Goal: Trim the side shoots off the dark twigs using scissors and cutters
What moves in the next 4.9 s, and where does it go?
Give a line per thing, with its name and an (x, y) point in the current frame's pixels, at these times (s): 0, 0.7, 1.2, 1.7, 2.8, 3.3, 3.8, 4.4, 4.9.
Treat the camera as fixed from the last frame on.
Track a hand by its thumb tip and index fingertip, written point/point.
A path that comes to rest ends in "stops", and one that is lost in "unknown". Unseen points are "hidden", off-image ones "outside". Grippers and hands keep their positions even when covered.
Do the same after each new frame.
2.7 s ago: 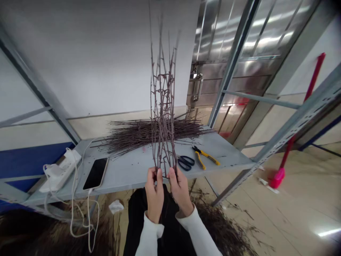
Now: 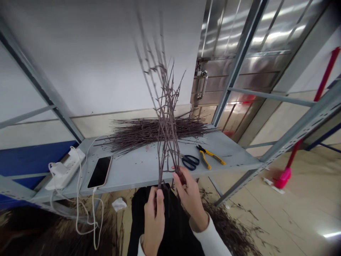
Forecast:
dark branched twig: (168, 124) (177, 137) (175, 111) (177, 62) (205, 132) (151, 127) (152, 146) (147, 146) (133, 145)
dark branched twig: (164, 142) (182, 156) hidden hidden (160, 130) hidden hidden hidden hidden
left hand: (159, 191)/(161, 191) (171, 195)/(172, 205) unknown
right hand: (175, 175)/(172, 173) (188, 180)/(184, 169) (199, 131)/(201, 132) (224, 122)/(222, 126) (237, 186)/(233, 186) (181, 172)/(181, 184) (174, 180)/(164, 186) (178, 217)/(173, 227) (189, 207)/(191, 198)

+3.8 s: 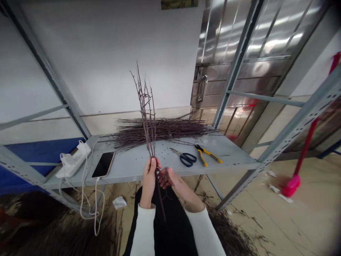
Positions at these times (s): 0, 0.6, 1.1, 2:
dark branched twig: (150, 139) (145, 137) (132, 134) (142, 106)
left hand: (155, 158)/(158, 164) (149, 163)/(153, 171) (149, 165)/(153, 173) (150, 144)/(152, 150)
right hand: (168, 168)/(160, 175) (171, 202)/(165, 211) (182, 195)/(185, 189) (211, 223)/(206, 224)

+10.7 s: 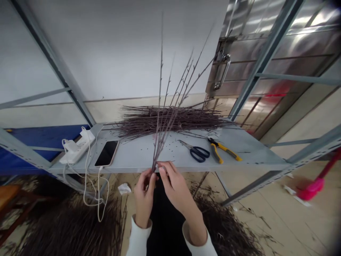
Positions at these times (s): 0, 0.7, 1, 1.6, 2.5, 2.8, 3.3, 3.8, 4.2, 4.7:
dark branched twig: (166, 124) (165, 139) (158, 146) (166, 148) (165, 149) (165, 150) (165, 156) (163, 157) (160, 155) (157, 142)
left hand: (154, 176)/(154, 172) (151, 174)/(155, 180) (151, 175)/(153, 179) (149, 185)/(152, 186) (155, 183)/(155, 185) (156, 183)/(156, 185) (153, 158)/(153, 157) (159, 146)/(160, 145) (154, 133)/(156, 134) (159, 124)/(163, 128)
right hand: (163, 168)/(157, 167) (155, 166)/(155, 167) (155, 165)/(155, 167) (161, 160)/(160, 160) (159, 162)/(160, 161) (160, 162)/(162, 163) (160, 164)/(163, 166) (160, 163)/(163, 165) (160, 161)/(161, 163) (211, 146)/(210, 146)

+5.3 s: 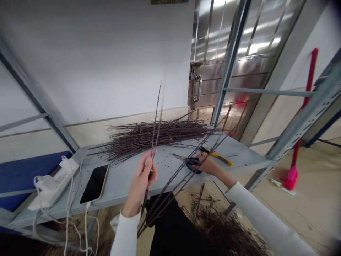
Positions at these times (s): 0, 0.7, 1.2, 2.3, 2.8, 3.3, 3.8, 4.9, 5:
dark branched twig: (157, 174) (164, 178) (166, 183) (173, 188) (175, 190) (179, 197) (180, 198) (183, 196) (185, 196)
dark blue-handled scissors: (191, 163) (217, 171) (209, 181) (207, 185) (212, 184) (220, 182) (220, 184) (218, 169) (219, 168)
left hand: (153, 157)/(156, 152) (155, 192)/(154, 186) (158, 198)/(156, 192) (159, 207)/(157, 203) (160, 212)/(160, 208) (162, 216)/(162, 214) (160, 219)/(160, 217) (182, 162)/(191, 162) (187, 157)/(198, 165)
right hand: (194, 164)/(196, 161) (220, 177)/(220, 173) (201, 181)/(200, 182) (204, 193)/(194, 174) (212, 194)/(195, 182) (216, 188)/(202, 178) (206, 185)/(213, 184) (205, 175)/(215, 171) (205, 173)/(217, 170)

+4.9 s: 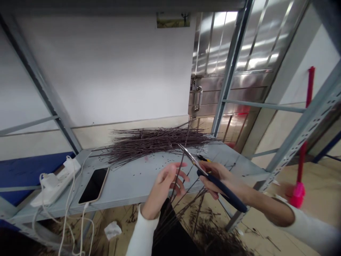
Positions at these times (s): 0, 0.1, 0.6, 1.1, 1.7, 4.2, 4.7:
dark branched twig: (175, 199) (177, 199) (179, 197) (172, 183) (162, 185) (165, 204) (162, 195)
dark blue-handled scissors: (207, 175) (208, 175) (209, 164) (208, 164) (203, 163) (187, 174) (187, 174)
left hand: (176, 167)/(185, 168) (181, 163)/(191, 171) (184, 162)/(187, 171) (180, 163)/(184, 171) (175, 171)/(178, 172) (161, 181)/(165, 197) (166, 181)/(169, 199)
right hand: (197, 180)/(207, 178) (197, 179)/(208, 177) (199, 169)/(204, 168) (193, 166)/(211, 163) (190, 168)/(207, 161) unknown

